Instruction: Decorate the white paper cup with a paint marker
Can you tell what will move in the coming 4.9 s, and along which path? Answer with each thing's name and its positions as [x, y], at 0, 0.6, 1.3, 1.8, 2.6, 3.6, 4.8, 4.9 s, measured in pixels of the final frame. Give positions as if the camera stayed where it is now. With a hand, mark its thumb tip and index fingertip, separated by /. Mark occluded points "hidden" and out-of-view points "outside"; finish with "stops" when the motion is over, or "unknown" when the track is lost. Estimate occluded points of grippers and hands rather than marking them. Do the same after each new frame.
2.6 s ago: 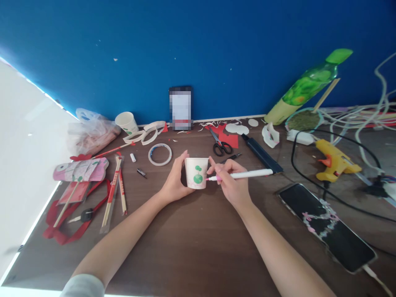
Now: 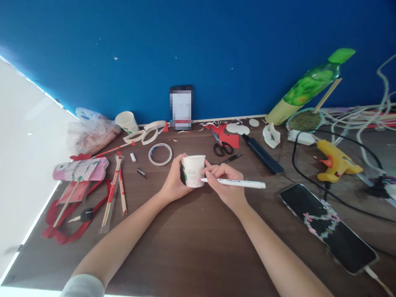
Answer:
right hand: [206, 171]/[218, 184] [207, 170]/[218, 183] [218, 165]/[221, 177] [209, 172]/[214, 170] [207, 177]/[215, 181] [205, 175]/[216, 181] [211, 174]/[219, 178] [210, 174]/[218, 179]

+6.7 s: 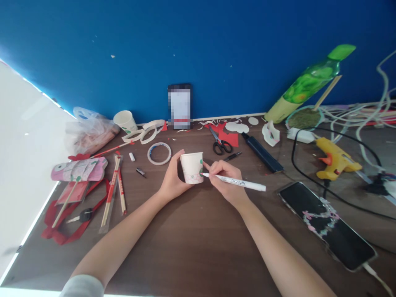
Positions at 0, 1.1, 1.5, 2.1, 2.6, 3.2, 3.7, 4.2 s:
white acrylic paint marker: [234, 181] [232, 177] [228, 179] [232, 177] [234, 172] [236, 173] [232, 177] [232, 177]
right hand: [206, 174]/[215, 179] [207, 168]/[214, 182] [204, 169]/[210, 182] [208, 167]/[214, 181] [212, 164]/[222, 178] [215, 164]/[219, 177] [207, 166]/[214, 181] [209, 165]/[213, 179]

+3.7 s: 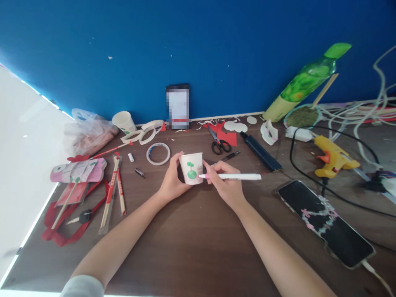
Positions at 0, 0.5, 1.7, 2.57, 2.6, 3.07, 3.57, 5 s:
right hand: [205, 166]/[213, 181] [207, 165]/[212, 179] [214, 163]/[222, 176] [209, 165]/[213, 178] [208, 165]/[212, 178] [209, 164]/[214, 178] [211, 163]/[216, 177] [209, 165]/[213, 178]

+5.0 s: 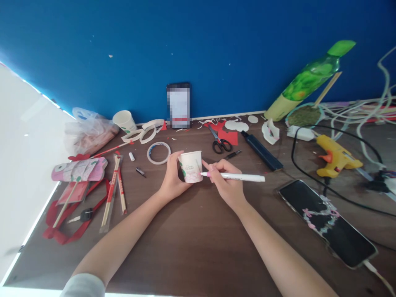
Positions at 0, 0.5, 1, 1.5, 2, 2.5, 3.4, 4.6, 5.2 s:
white acrylic paint marker: [233, 176] [233, 175] [234, 173] [238, 174] [235, 178] [232, 181] [233, 179] [231, 176] [232, 185]
right hand: [210, 164]/[213, 178] [210, 163]/[216, 177] [211, 161]/[219, 176] [216, 161]/[221, 176] [206, 169]/[215, 174] [204, 173]/[215, 179] [206, 171]/[216, 178] [240, 156]/[203, 155] [202, 176]/[210, 179]

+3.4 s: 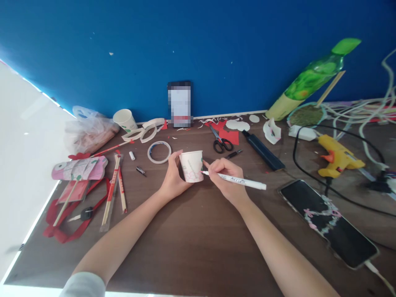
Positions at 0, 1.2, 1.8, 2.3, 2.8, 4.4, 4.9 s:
white acrylic paint marker: [235, 179] [232, 175] [233, 185] [229, 185] [230, 184] [230, 182] [233, 180]
right hand: [207, 170]/[217, 178] [242, 156]/[204, 154] [203, 175]/[211, 179] [202, 178]/[210, 182] [203, 176]/[210, 180] [202, 173]/[210, 178] [203, 171]/[213, 177]

